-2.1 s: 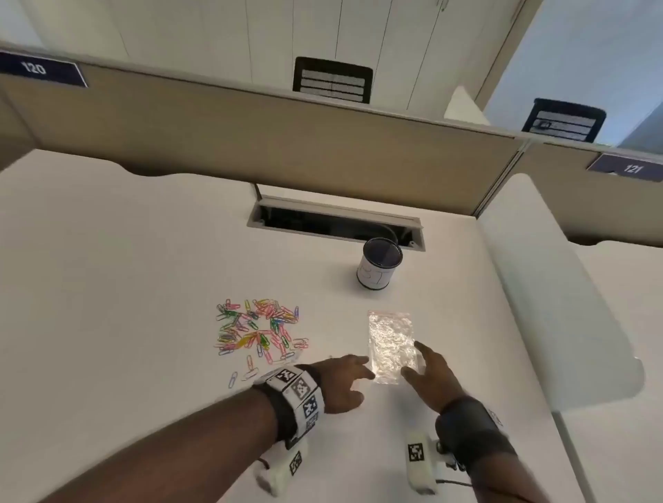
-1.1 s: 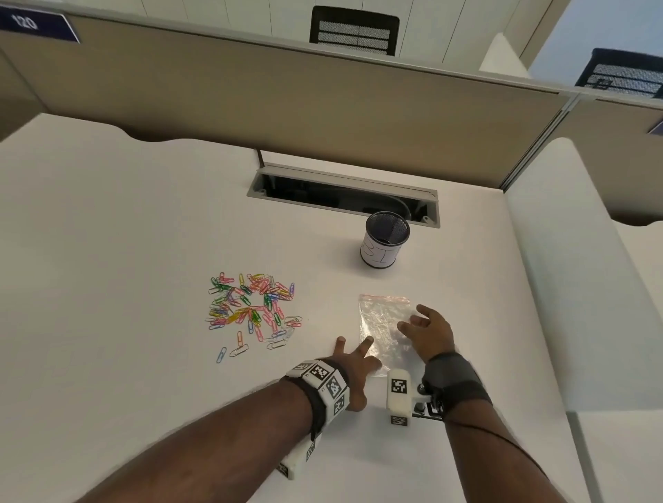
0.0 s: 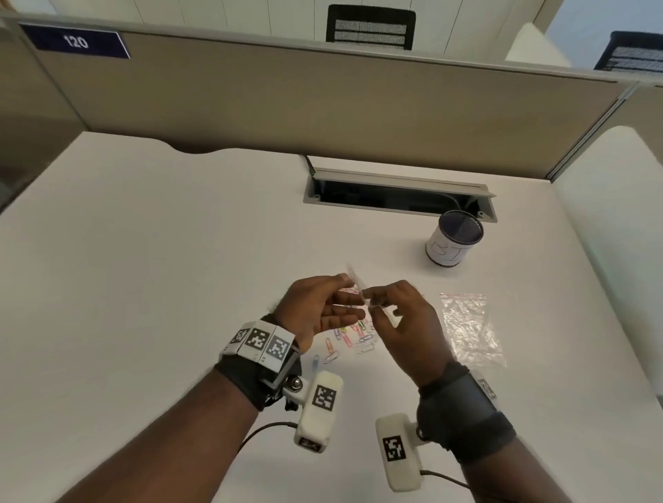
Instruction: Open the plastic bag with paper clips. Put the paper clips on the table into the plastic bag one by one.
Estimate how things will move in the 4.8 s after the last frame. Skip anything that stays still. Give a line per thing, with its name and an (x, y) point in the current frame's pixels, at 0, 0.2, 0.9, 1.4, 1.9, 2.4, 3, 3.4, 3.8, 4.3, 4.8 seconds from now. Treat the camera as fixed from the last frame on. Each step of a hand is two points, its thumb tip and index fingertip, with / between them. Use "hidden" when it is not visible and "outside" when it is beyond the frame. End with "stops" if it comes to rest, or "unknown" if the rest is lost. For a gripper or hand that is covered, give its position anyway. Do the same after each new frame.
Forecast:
small clear zip plastic bag: (358, 289) (318, 289) (286, 286) (289, 290) (292, 288) (288, 288) (298, 297) (292, 293) (283, 300) (260, 290) (256, 292)
bunch of colorful paper clips: (350, 334) (350, 334) (350, 334) (350, 334) (350, 334) (350, 334) (350, 334) (350, 334) (350, 334) (350, 334) (328, 308)
left hand: (347, 273)/(356, 286) (316, 280)/(320, 287) (295, 285)/(306, 291) (300, 286)/(304, 297) (303, 283)/(307, 294) (298, 285)/(303, 291) (288, 292)/(291, 299) (311, 346)/(293, 263) (319, 332)/(301, 274) (289, 316)/(275, 271) (283, 316)/(272, 274)
right hand: (373, 308)/(363, 296) (339, 314)/(327, 301) (300, 289)/(301, 282) (294, 295)/(296, 291) (304, 290)/(306, 297) (306, 291)/(305, 300) (332, 285)/(337, 293) (313, 293)/(320, 301) (309, 294)/(315, 302) (346, 329)/(367, 296) (320, 343)/(333, 296)

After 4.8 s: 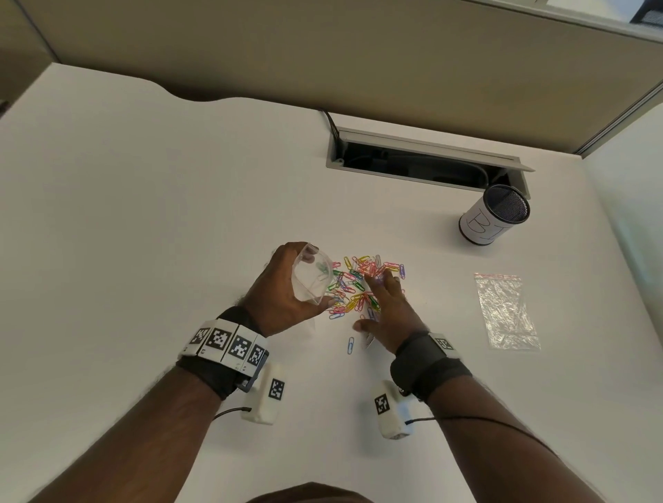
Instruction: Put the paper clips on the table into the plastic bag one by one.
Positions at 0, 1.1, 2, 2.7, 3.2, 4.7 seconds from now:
small clear zip plastic bag: (311, 276) (315, 279) (312, 283) (313, 278) (301, 278) (292, 281)
bunch of colorful paper clips: (363, 287) (364, 292) hidden (360, 294) (360, 294) (349, 288)
left hand: (333, 301)/(315, 252) (335, 309)/(320, 255) (335, 305)/(323, 260) (336, 301)/(316, 258) (323, 303)/(304, 260) (312, 305)/(296, 264)
right hand: (355, 325)/(368, 275) (386, 270)/(383, 261) (320, 277)/(311, 265) (373, 264)/(368, 253) (368, 354)/(392, 308) (359, 305)/(353, 297)

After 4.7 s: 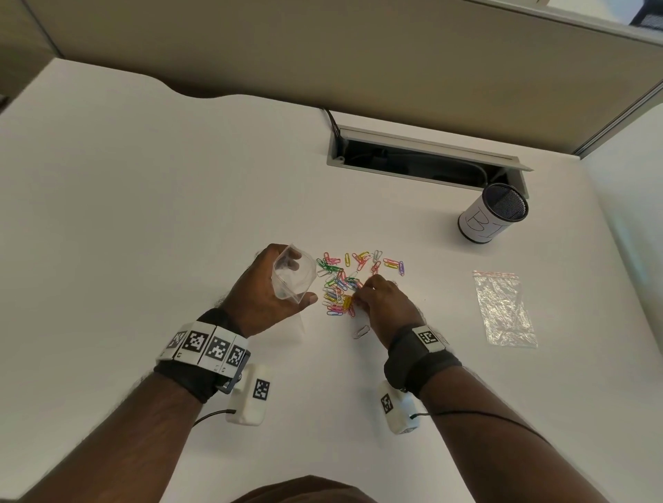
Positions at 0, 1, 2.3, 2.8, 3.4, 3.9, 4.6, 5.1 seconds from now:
right hand: (359, 301)/(353, 293) (361, 257)/(358, 248) (383, 322)/(390, 297) (352, 325)/(366, 301) (373, 295)/(394, 254) (355, 311)/(354, 277) (373, 289)/(369, 284) (334, 248)/(330, 235)

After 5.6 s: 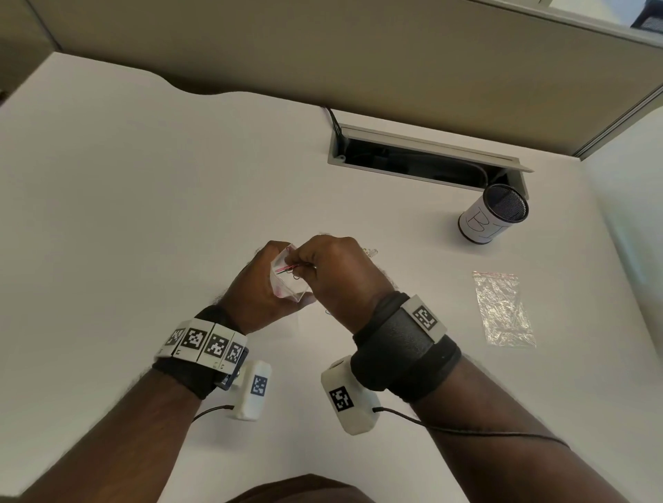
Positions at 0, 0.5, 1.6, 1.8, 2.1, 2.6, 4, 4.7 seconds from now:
bunch of colorful paper clips: (341, 295) (338, 301) (340, 282) (339, 280) (339, 279) (342, 278) hidden (346, 279)
right hand: (301, 265)/(284, 259) (314, 248)/(300, 242) (354, 295)/(353, 280) (331, 302)/(345, 270) (340, 302)/(338, 285) (359, 293)/(357, 285) (292, 269)/(277, 260) (365, 323)/(380, 282)

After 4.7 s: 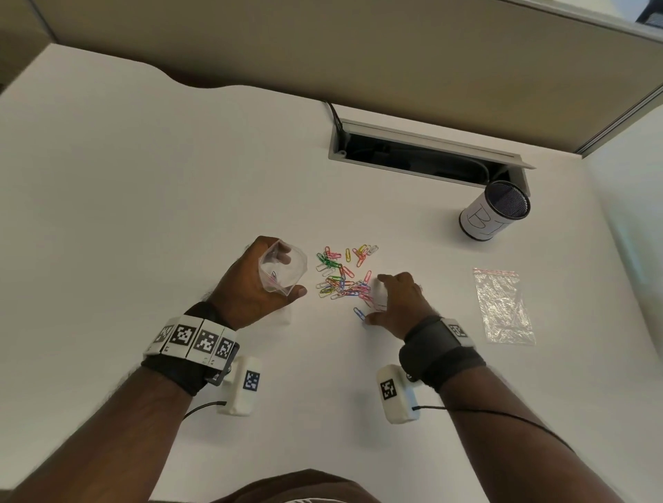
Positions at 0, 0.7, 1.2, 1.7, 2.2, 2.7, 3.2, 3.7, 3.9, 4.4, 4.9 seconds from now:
right hand: (365, 320)/(381, 279) (338, 299)/(356, 259) (342, 287)/(340, 273) (366, 283)/(363, 283) (356, 246)/(352, 238) (297, 259)/(287, 254) (305, 247)/(291, 239) (368, 307)/(386, 271) (364, 309)/(372, 283) (347, 302)/(368, 257) (357, 297)/(348, 265)

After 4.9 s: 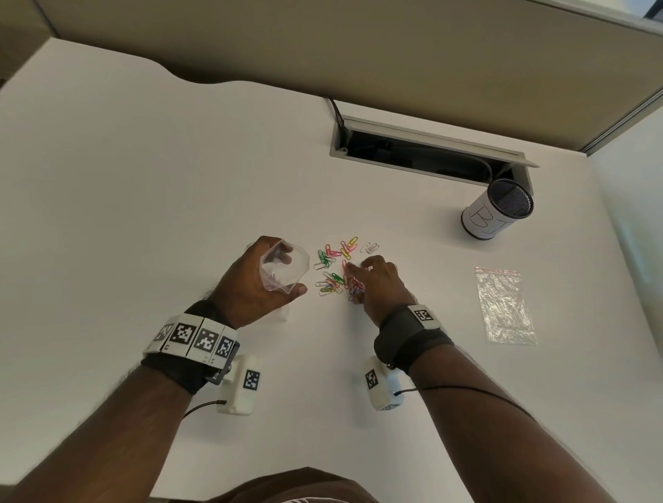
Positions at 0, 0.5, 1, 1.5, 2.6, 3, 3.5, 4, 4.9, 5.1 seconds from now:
bunch of colorful paper clips: (344, 271) (339, 269) (340, 269) (330, 283) (341, 270) (339, 268) (335, 262) (338, 265) (330, 259) (300, 255)
right hand: (357, 295)/(349, 263) (355, 286)/(351, 283) (362, 280)/(360, 277) (312, 248)/(304, 243) (365, 311)/(369, 281) (360, 283)/(359, 268) (330, 282)/(342, 269) (361, 279)/(357, 277) (328, 240)/(322, 234) (309, 246)/(298, 245)

